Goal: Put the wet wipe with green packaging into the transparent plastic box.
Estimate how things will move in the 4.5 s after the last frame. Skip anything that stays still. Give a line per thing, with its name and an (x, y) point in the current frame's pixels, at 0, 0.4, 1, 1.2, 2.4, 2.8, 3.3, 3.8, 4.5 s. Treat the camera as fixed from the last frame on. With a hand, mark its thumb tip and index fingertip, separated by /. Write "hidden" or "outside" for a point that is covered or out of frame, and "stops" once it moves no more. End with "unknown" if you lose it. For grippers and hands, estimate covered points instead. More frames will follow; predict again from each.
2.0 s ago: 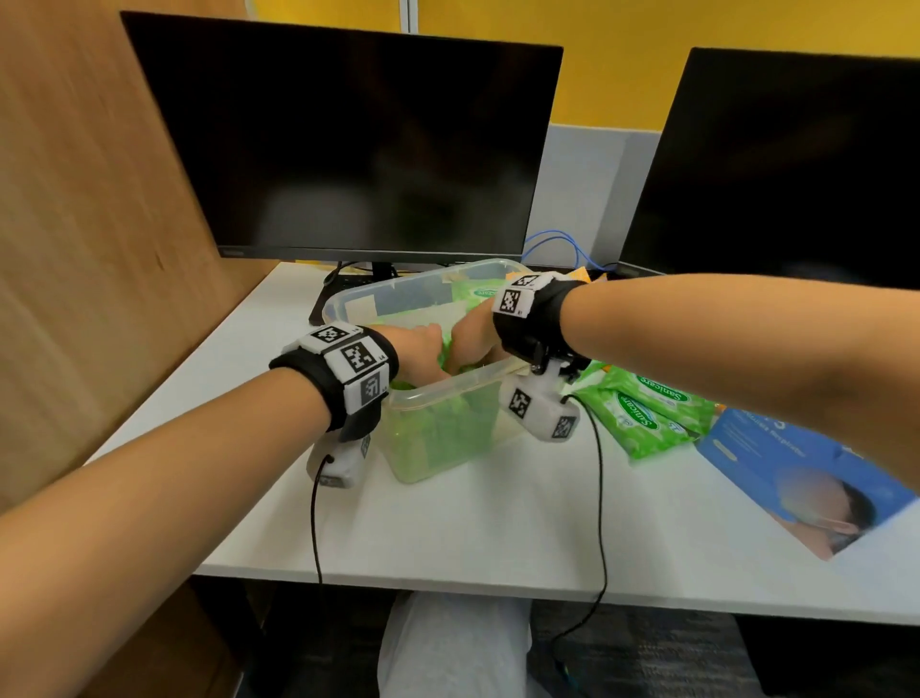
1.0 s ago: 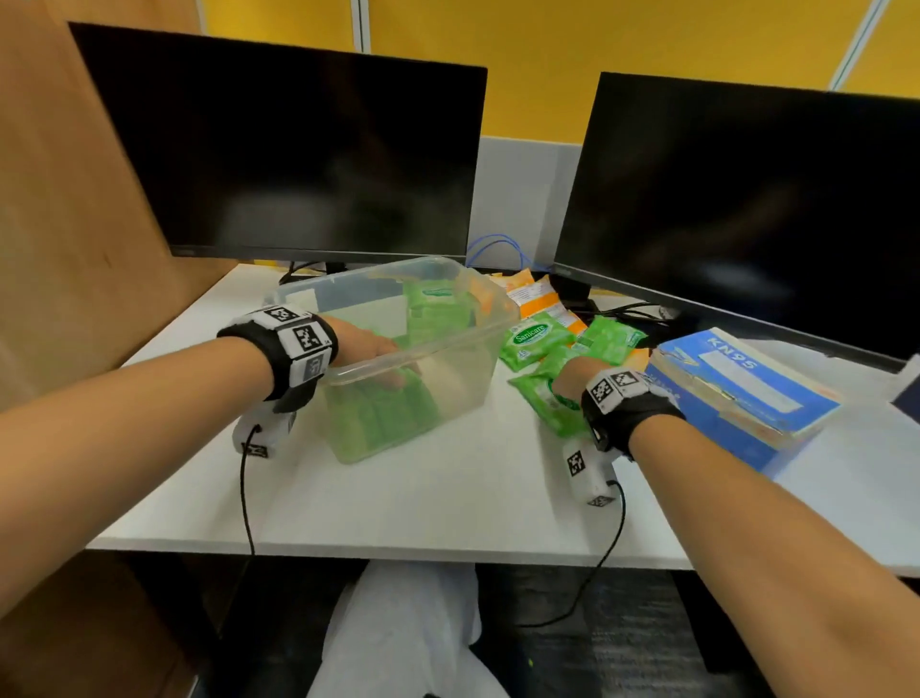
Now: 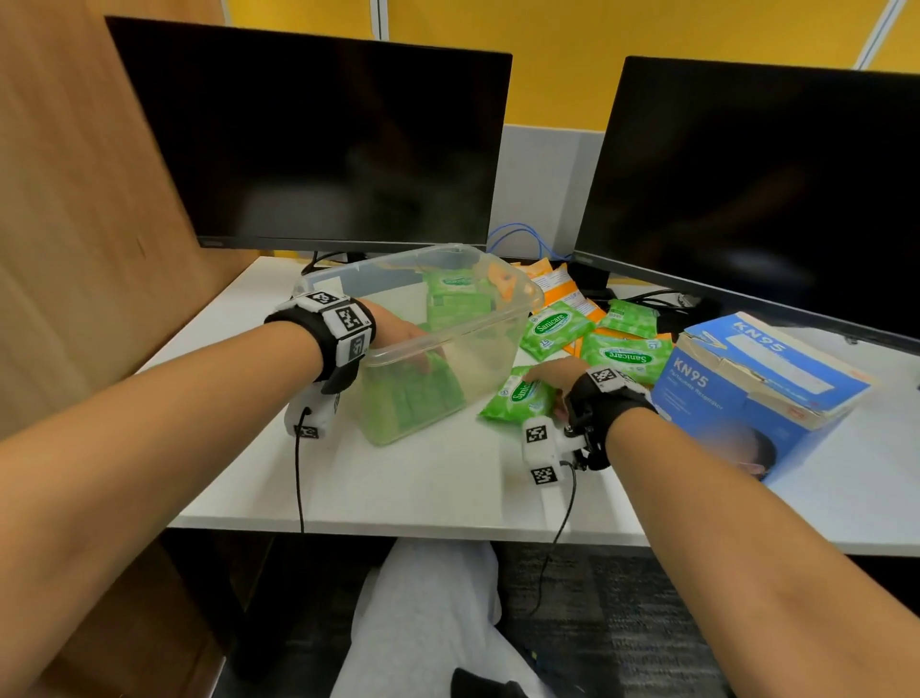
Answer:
green wet wipe pack: (517, 396) (572, 212) (425, 373) (427, 379) hidden hidden hidden hidden hidden
green wet wipe pack: (627, 357) hidden hidden hidden hidden (595, 353) (544, 382) (571, 279) (470, 375)
left hand: (429, 367)/(438, 354) (441, 376)/(436, 356) (407, 358)/(421, 336) (414, 326)/(422, 314) (448, 387)/(435, 365) (458, 377)/(431, 356) (463, 382)/(454, 361) (462, 381)/(437, 363) (463, 378)/(430, 341)
right hand: (520, 383)/(535, 387) (576, 221)/(601, 201) (462, 341)/(460, 332) (445, 343)/(460, 337) (455, 294)/(458, 303) (578, 368)/(584, 348) (536, 380)/(561, 374) (575, 261)/(596, 262) (483, 305)/(485, 291)

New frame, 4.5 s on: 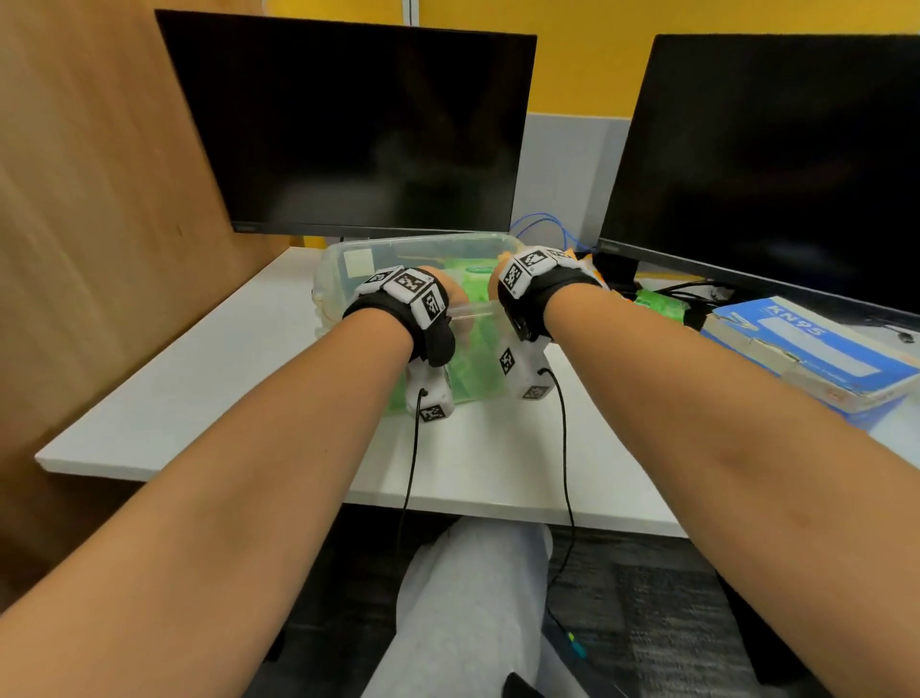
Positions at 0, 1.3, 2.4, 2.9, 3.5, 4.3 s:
green wet wipe pack: hidden (545, 328) (549, 190) (476, 341) (436, 333) hidden
left hand: (478, 356)/(447, 323) (479, 336)/(443, 321) (481, 350)/(460, 337) (446, 343)/(440, 320) (416, 338)/(404, 322) (435, 339)/(426, 322)
right hand: (499, 281)/(503, 269) (540, 321)/(545, 299) (549, 182)/(553, 181) (489, 312)/(502, 275) (435, 313)/(457, 312) (512, 293)/(521, 280)

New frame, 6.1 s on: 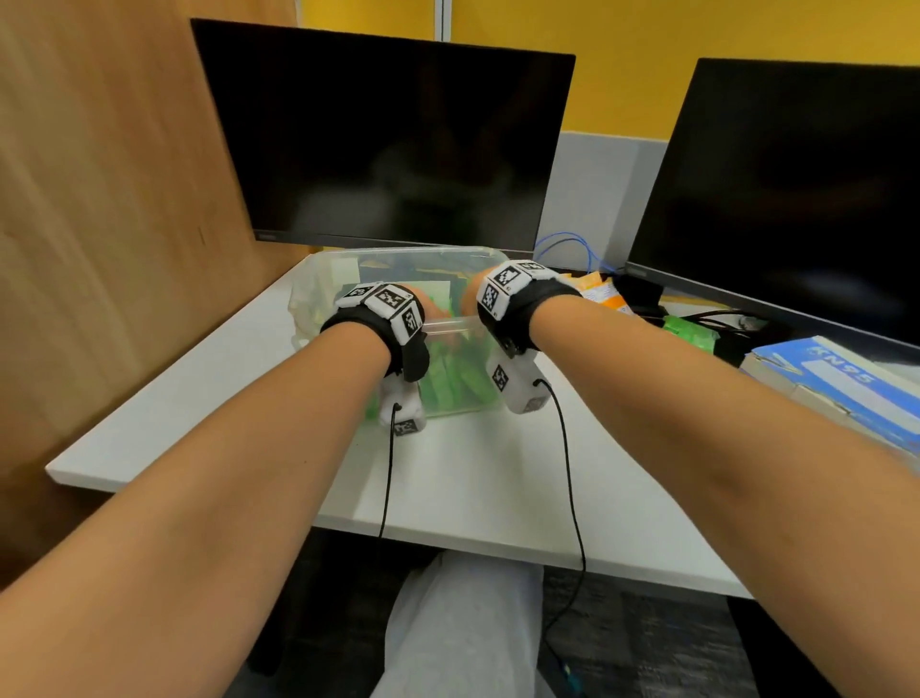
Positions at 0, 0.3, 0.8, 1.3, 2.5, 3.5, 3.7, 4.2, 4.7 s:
transparent plastic box: (413, 331) (413, 331) (413, 331) (413, 331) (413, 331) (523, 330) (525, 324) (528, 323) (522, 335)
green wet wipe pack: (691, 334) (691, 334) (691, 334) (691, 334) (691, 334) (692, 322) (690, 310) (682, 272) (670, 216)
left hand: (433, 348)/(433, 321) (406, 347)/(409, 321) (414, 337)/(405, 309) (420, 356)/(411, 319) (428, 345)/(421, 327) (646, 306)/(611, 341) (646, 303)/(615, 334) (649, 306)/(619, 333) (446, 288)/(416, 274)
right hand: (477, 307)/(477, 298) (478, 332)/(488, 312) (454, 315)/(449, 301) (446, 306)/(456, 316) (444, 322)/(457, 329) (667, 341)/(692, 330) (650, 332)/(676, 313) (648, 317)/(665, 315) (677, 204)/(645, 207)

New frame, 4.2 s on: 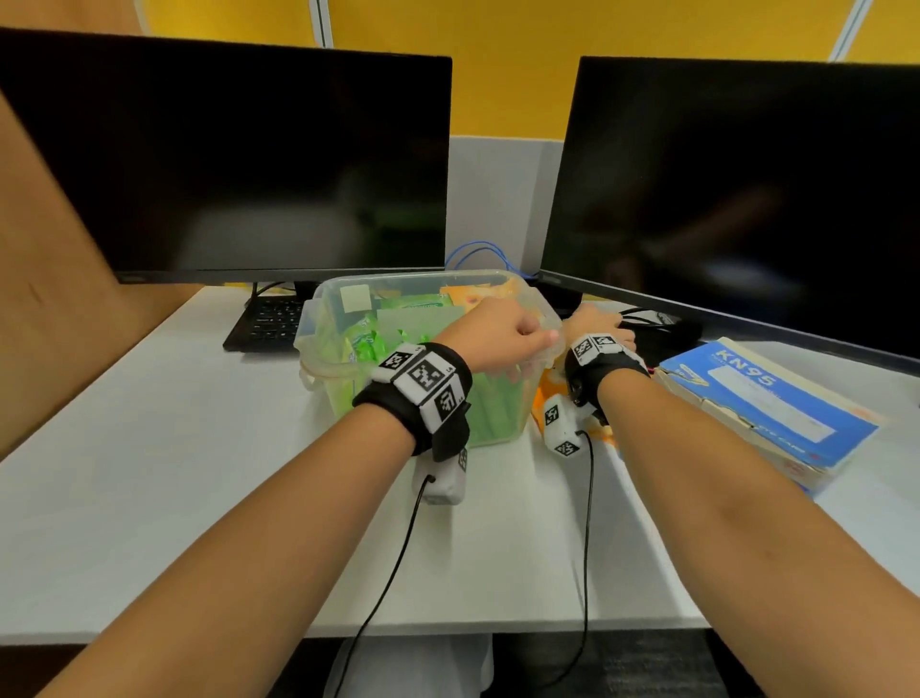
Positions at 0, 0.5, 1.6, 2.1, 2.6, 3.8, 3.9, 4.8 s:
transparent plastic box: (428, 360) (430, 368) (472, 371) (477, 374) (477, 374) (313, 366) (301, 365) (315, 364)
green wet wipe pack: (581, 292) (551, 242) (395, 353) (402, 355) (228, 344) (228, 344) (228, 344) hidden
green wet wipe pack: hidden hidden (348, 350) (301, 304) (425, 286) (239, 337) stops
left hand: (553, 329)/(527, 360) (336, 327)/(303, 313) (356, 367)/(329, 345) (312, 298)/(300, 311) (429, 298)/(399, 288) (423, 367)/(396, 339) (414, 363)/(393, 334) (380, 335)/(371, 344)
right hand: (564, 328)/(582, 323) (565, 220)/(534, 224) (420, 357)/(426, 342) (415, 337)/(430, 338) (433, 271)/(472, 246) (430, 283)/(415, 300) (432, 281)/(424, 289) (434, 313)/(443, 299)

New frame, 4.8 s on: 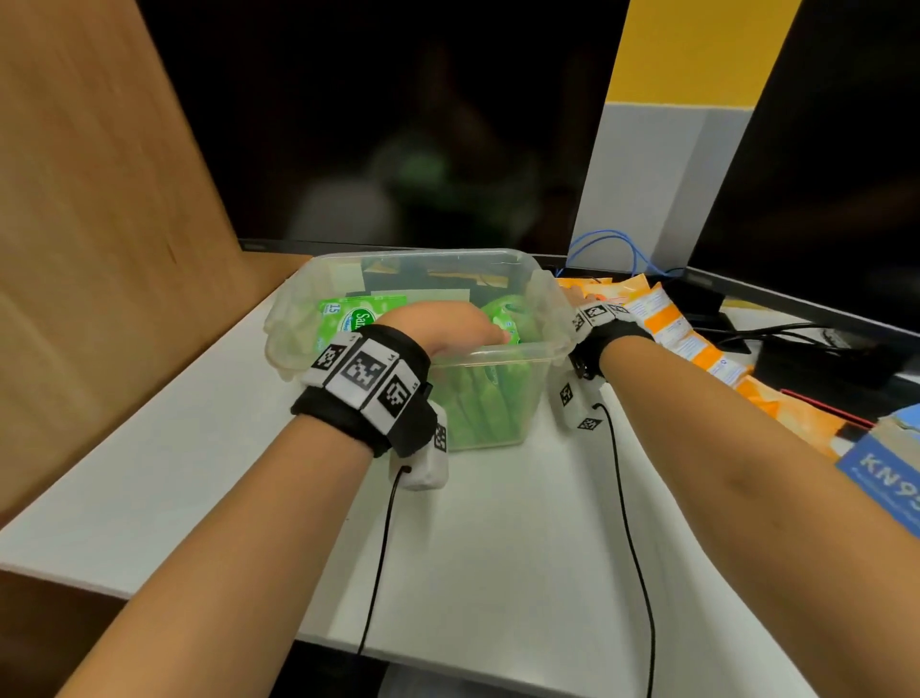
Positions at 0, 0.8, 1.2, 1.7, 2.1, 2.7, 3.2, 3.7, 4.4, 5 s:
green wet wipe pack: (509, 319) (466, 222) (426, 325) (450, 330) (450, 330) (450, 330) hidden hidden hidden hidden
orange wet wipe pack: (589, 292) (589, 292) (589, 292) (589, 292) (596, 295) (626, 288) (436, 345) (476, 366) (627, 419) (627, 419)
left hand: (506, 332)/(489, 339) (361, 322)/(406, 292) (419, 344)/(424, 318) (430, 342)/(434, 322) (430, 338)/(438, 319) (431, 338)/(438, 323) (426, 267)/(425, 263) (464, 337)/(442, 310) (539, 342)/(528, 310) (540, 349)/(528, 320)
right hand: (558, 309)/(567, 294) (456, 253)/(491, 206) (438, 342)/(436, 327) (620, 265)/(617, 289) (578, 325)/(580, 307) (651, 216)/(649, 234) (420, 316)/(443, 339) (462, 334)/(488, 318) (711, 434)/(721, 400) (649, 386)/(659, 357)

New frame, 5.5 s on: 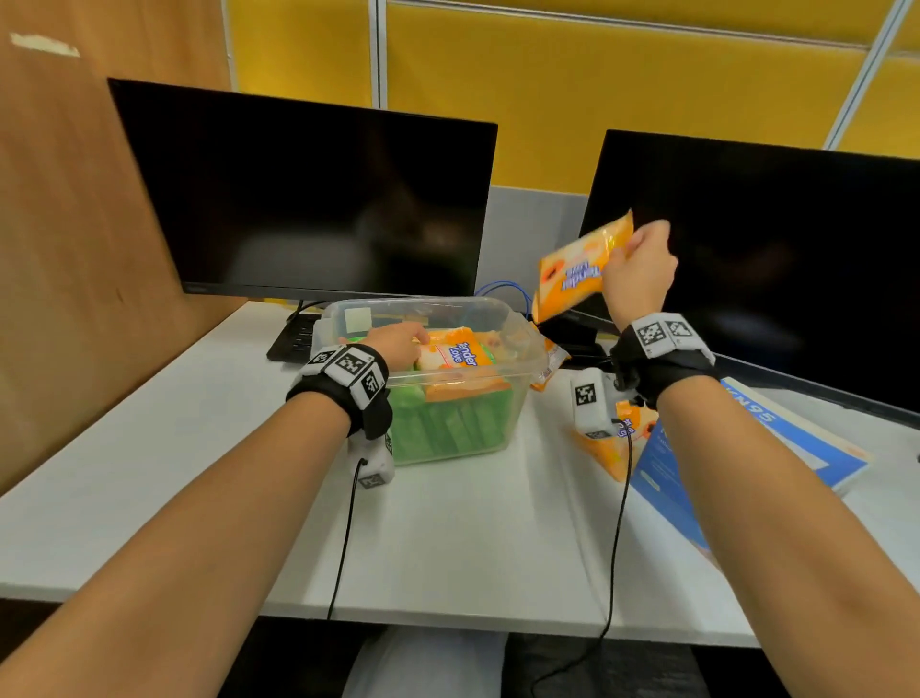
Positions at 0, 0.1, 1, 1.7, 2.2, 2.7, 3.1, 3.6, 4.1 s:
orange wet wipe pack: (581, 269) (562, 231) (434, 355) (420, 341) stops
orange wet wipe pack: (621, 439) (621, 439) (621, 439) (608, 414) (580, 390) (533, 327) (488, 299) (476, 304) (470, 320)
left hand: (416, 346)/(428, 340) (414, 332)/(415, 325) (425, 335)/(422, 340) (433, 329)/(417, 338) (426, 329)/(405, 342) (394, 326)/(381, 336) stops
right hand: (633, 251)/(632, 241) (623, 230)/(634, 212) (451, 355)/(439, 336) (566, 430)/(596, 410) (576, 407)/(602, 406) (530, 339)/(523, 349) (482, 333)/(486, 325) (488, 317)/(498, 301) (487, 346)/(492, 342)

